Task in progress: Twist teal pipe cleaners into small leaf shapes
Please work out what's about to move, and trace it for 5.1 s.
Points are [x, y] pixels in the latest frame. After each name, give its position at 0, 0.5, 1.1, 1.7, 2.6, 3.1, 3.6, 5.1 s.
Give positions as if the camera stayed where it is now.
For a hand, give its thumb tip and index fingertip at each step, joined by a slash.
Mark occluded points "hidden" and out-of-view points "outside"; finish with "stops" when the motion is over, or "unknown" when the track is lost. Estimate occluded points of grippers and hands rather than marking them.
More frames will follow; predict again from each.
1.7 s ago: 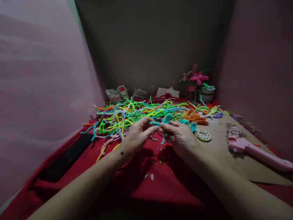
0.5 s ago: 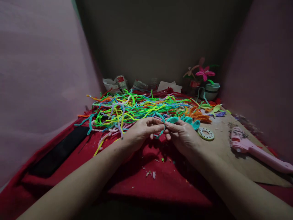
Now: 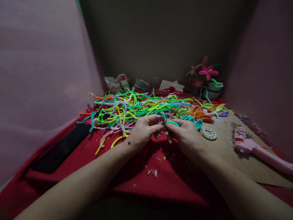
small teal pipe cleaner leaf: [169, 123] [168, 125] [164, 129] [161, 129] [151, 132] [164, 128] [172, 123] [164, 121]
left hand: [167, 127]/[167, 123] [166, 127]/[165, 126] [162, 127]/[164, 129] [160, 132]/[158, 137] [158, 129]/[161, 144] [156, 132]/[157, 135] [162, 130]/[162, 139] [166, 125]/[163, 129]
right hand: [165, 125]/[165, 131] [164, 126]/[164, 130] [163, 128]/[163, 130] [165, 130]/[162, 133] [164, 132]/[159, 134] [166, 129]/[170, 133] [163, 122]/[168, 131] [158, 131]/[159, 138]

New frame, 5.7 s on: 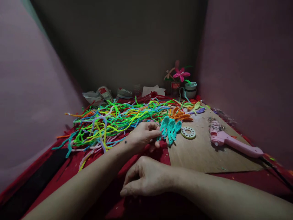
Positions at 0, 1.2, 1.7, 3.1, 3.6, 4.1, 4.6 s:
bunch of teal pipe cleaner leaves: [172, 130] [174, 127] [179, 133] stops
left hand: [163, 134]/[161, 134] [172, 135]/[171, 139] [164, 129]/[163, 136] [114, 112]/[113, 117] [119, 122]/[123, 117] [123, 134]/[127, 133] [119, 120]/[120, 120]
right hand: [120, 197]/[122, 196] [130, 213]/[132, 212] [130, 213]/[131, 212] unknown

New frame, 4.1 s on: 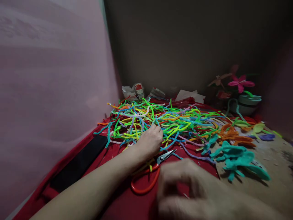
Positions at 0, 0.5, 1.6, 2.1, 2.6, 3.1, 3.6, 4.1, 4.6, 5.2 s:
long light teal pipe cleaner: hidden hidden hidden hidden [150, 117] [145, 104] [142, 107] [174, 130] [201, 119] [211, 132]
left hand: [159, 137]/[161, 137] [156, 121]/[156, 121] [155, 116]/[155, 119] [155, 112]/[155, 105] [154, 120]/[153, 122] [150, 109]/[148, 110] [148, 105]/[145, 107] [177, 135]/[175, 138] [164, 126]/[164, 129] [183, 143]/[180, 148]
right hand: [161, 205]/[161, 211] [166, 150]/[164, 138] [167, 150]/[164, 139] [168, 150]/[165, 139] [167, 151]/[164, 139] [168, 151]/[165, 139] [168, 151]/[164, 141] [180, 135]/[174, 128] [240, 106]/[233, 114] [194, 137]/[186, 139]

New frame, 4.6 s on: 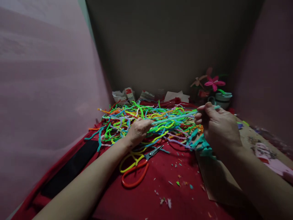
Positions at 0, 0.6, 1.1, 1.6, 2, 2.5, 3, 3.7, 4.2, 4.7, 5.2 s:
long light teal pipe cleaner: [180, 117] [187, 127] [198, 133] [197, 135] [211, 131] [204, 130] [213, 139] [201, 138] [202, 140] [203, 142] [203, 143]
scissors with yellow and red handles: [141, 163] [141, 163] [141, 163] [141, 163] [141, 163] [141, 163] [144, 162] [141, 164] [147, 164] [150, 166] [152, 164]
left hand: [151, 126]/[152, 129] [166, 139]/[164, 144] [171, 143]/[167, 144] [166, 142]/[165, 142] [166, 142]/[164, 143] [167, 145]/[167, 146] [135, 167]/[136, 168] [138, 179]/[141, 161] [141, 174]/[148, 153] stops
right hand: [206, 103]/[201, 110] [172, 132]/[168, 134] [172, 134]/[170, 140] [172, 138]/[171, 138] [171, 138]/[170, 140] [167, 143]/[171, 144] [170, 143]/[174, 142] [175, 140]/[180, 139] [175, 145]/[179, 141] [175, 149]/[180, 146] [172, 152]/[177, 147]

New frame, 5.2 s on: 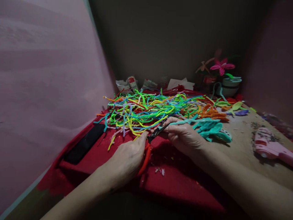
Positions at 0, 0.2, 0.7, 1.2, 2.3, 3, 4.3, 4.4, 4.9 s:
long light teal pipe cleaner: [194, 120] [190, 120] [197, 115] [183, 115] [167, 119] [161, 115] stops
scissors with yellow and red handles: [149, 141] [145, 138] [139, 131] [128, 132] stops
left hand: [140, 150]/[147, 132] [137, 149]/[143, 134] [147, 132]/[148, 125] [154, 134]/[156, 138] [160, 110]/[159, 111] [163, 109]/[164, 112] [166, 114]/[166, 117] [166, 114]/[164, 118] [167, 115]/[162, 122]
right hand: [165, 129]/[169, 126] [164, 127]/[170, 123] [164, 122]/[166, 126] [168, 117]/[168, 124] [170, 114]/[169, 118] [165, 121]/[158, 127] [164, 124]/[165, 124] [164, 126]/[168, 126] [162, 128]/[166, 126]

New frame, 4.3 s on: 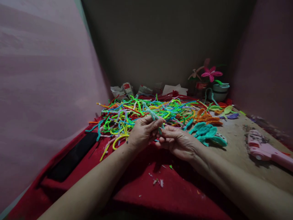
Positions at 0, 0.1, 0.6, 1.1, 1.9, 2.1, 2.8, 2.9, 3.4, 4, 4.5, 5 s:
long light teal pipe cleaner: [156, 120] [156, 120] [156, 119] [157, 126] [158, 126] [158, 126] [166, 129] [163, 128] [156, 130] [161, 129] [159, 123] [158, 125]
left hand: [163, 120]/[163, 123] [163, 121]/[161, 124] [164, 121]/[159, 129] [163, 123]/[158, 129] [163, 125]/[158, 131] [163, 124]/[158, 131] [160, 131]/[159, 133] [159, 133]/[158, 136] [160, 130]/[155, 134] [161, 132]/[158, 137] [155, 120]/[156, 125] [155, 128]/[153, 133]
right hand: [161, 131]/[162, 130] [161, 132]/[165, 132] [159, 135]/[163, 132] [161, 130]/[162, 133] [162, 131]/[161, 138] [162, 132]/[164, 140] [163, 135]/[167, 141] [162, 137]/[165, 143] [163, 132]/[164, 140] [161, 136]/[164, 144] [161, 130]/[165, 140] [160, 130]/[156, 121]

